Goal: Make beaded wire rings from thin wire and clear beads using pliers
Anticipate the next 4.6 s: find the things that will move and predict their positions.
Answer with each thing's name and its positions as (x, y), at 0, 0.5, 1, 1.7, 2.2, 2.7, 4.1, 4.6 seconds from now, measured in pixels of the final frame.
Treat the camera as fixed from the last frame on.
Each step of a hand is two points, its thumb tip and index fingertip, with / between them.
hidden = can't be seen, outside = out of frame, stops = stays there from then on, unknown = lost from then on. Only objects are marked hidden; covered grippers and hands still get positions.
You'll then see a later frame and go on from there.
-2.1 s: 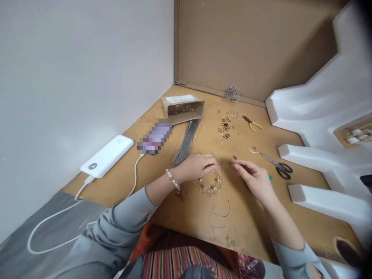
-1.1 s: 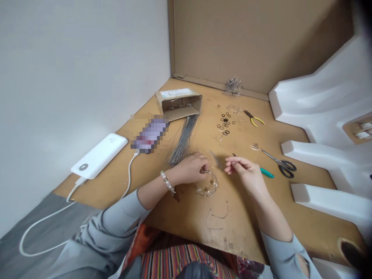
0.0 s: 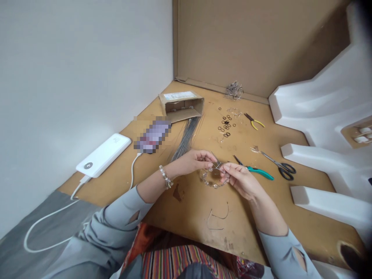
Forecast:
left hand: (214, 166)/(217, 163) (215, 163)/(214, 165) (214, 160)/(211, 164) (218, 161)/(215, 165) (217, 160)/(214, 165) (215, 157)/(213, 164) (216, 162)/(214, 167) (222, 175)/(224, 167)
right hand: (224, 167)/(220, 170) (225, 165)/(223, 169) (226, 165)/(223, 169) (227, 163)/(223, 165) (227, 162)/(223, 164) (240, 156)/(238, 154) (224, 176)/(216, 174) (223, 173)/(221, 170)

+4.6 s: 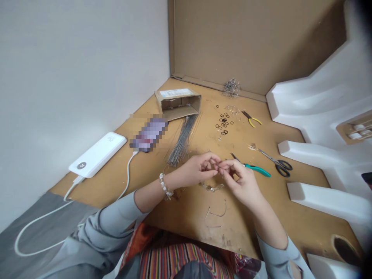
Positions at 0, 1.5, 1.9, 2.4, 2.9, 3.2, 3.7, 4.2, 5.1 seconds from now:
teal-handled needle-nose pliers: (250, 167) (250, 167) (250, 167) (250, 167) (250, 167) (250, 167) (250, 167) (246, 172) (250, 159)
wire ring with clear beads: (212, 179) (213, 172) (213, 172) (215, 172) (214, 173) (214, 174) (212, 175) (210, 176) (212, 170)
left hand: (220, 173)/(221, 165) (216, 164)/(217, 166) (213, 164)/(216, 167) (213, 169)/(215, 174) (218, 165)/(216, 169) (217, 163)/(216, 167) (214, 163)/(214, 168) (213, 163)/(211, 167) (211, 160)/(207, 165)
right hand: (221, 171)/(218, 168) (221, 171)/(220, 170) (220, 172)/(218, 168) (220, 175)/(218, 169) (221, 177)/(220, 175) (219, 175)/(218, 175) (219, 175)/(216, 172) (249, 187)/(251, 167) (272, 183)/(240, 164)

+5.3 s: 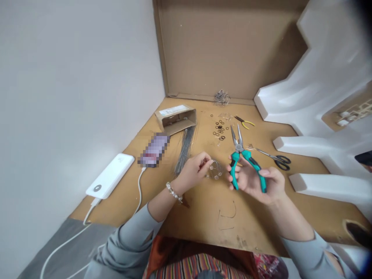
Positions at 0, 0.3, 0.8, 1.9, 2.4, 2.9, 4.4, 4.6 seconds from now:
teal-handled needle-nose pliers: (242, 155) (237, 158) (233, 162) (246, 171) (246, 172) (248, 172) (225, 163) (223, 164)
wire ring with clear beads: (214, 170) (218, 171) (214, 170) (212, 172) (214, 172) (215, 172) (215, 186) (214, 186)
left hand: (211, 162)/(209, 165) (213, 163)/(210, 166) (213, 161)/(211, 165) (214, 165)/(214, 168) (215, 168)/(216, 171) stops
right hand: (255, 171)/(232, 159) (227, 166)/(228, 161) (223, 171)/(226, 167) (254, 173)/(253, 172) (257, 172)/(257, 174) (262, 173)/(263, 176) (217, 171)/(220, 166) (215, 172)/(219, 167)

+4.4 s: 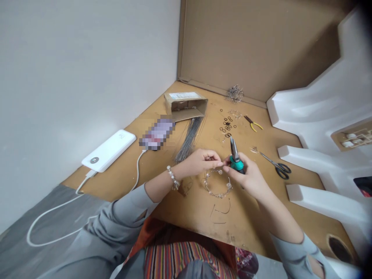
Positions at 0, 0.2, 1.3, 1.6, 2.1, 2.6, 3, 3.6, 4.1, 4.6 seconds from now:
teal-handled needle-nose pliers: (236, 161) (233, 162) (246, 167) (249, 180) (243, 176) (242, 176) stops
wire ring with clear beads: (217, 182) (216, 182) (213, 173) (211, 175) stops
right hand: (224, 168)/(227, 163) (220, 169)/(224, 164) (235, 167)/(236, 166) (254, 183)/(248, 179) (250, 177)/(249, 178) (248, 175)/(248, 176) (250, 178)/(250, 181) (250, 177)/(250, 180) (249, 180)/(249, 181) (252, 180)/(251, 182)

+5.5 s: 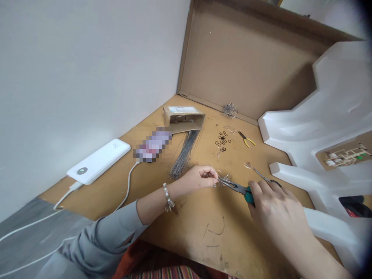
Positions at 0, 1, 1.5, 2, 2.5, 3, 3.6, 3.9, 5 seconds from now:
teal-handled needle-nose pliers: (247, 193) (247, 193) (245, 191) (247, 189) (249, 189) (252, 190) (243, 187) (242, 187) (246, 189)
wire ring with clear beads: (221, 181) (220, 177) (217, 180) (218, 182) (219, 180) (218, 185) (215, 183) (217, 190) (209, 195)
left hand: (216, 182)/(216, 181) (216, 180)/(215, 181) (215, 179)/(214, 180) (216, 179)/(215, 180) (218, 179)/(217, 180) (216, 178)/(214, 180) (211, 175)/(210, 176) (213, 181)/(211, 181) (211, 179)/(210, 183)
right hand: (258, 194)/(256, 197) (252, 192)/(251, 187) (250, 191)/(250, 184) (256, 190)/(253, 184) (259, 189)/(258, 191) (259, 191)/(261, 195) (241, 187)/(244, 183) (241, 188)/(243, 182) (219, 183)/(217, 177)

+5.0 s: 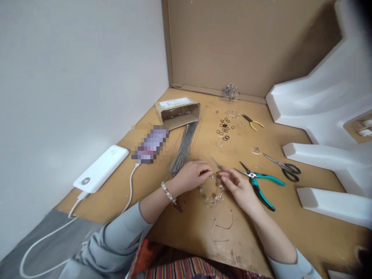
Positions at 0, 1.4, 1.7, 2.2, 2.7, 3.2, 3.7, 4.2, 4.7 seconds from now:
left hand: (212, 173)/(213, 178) (207, 173)/(206, 179) (207, 175)/(204, 180) (208, 181)/(208, 185) (208, 182)/(205, 184) (208, 179)/(206, 182) (212, 181)/(211, 183) (210, 176)/(208, 176) (206, 170)/(205, 174)
right hand: (221, 177)/(220, 170) (217, 186)/(214, 181) (217, 186)/(214, 181) (218, 185)/(214, 184) (226, 182)/(220, 180) (222, 183)/(215, 178) (226, 180)/(217, 175) (224, 180)/(218, 170) (225, 181)/(220, 178)

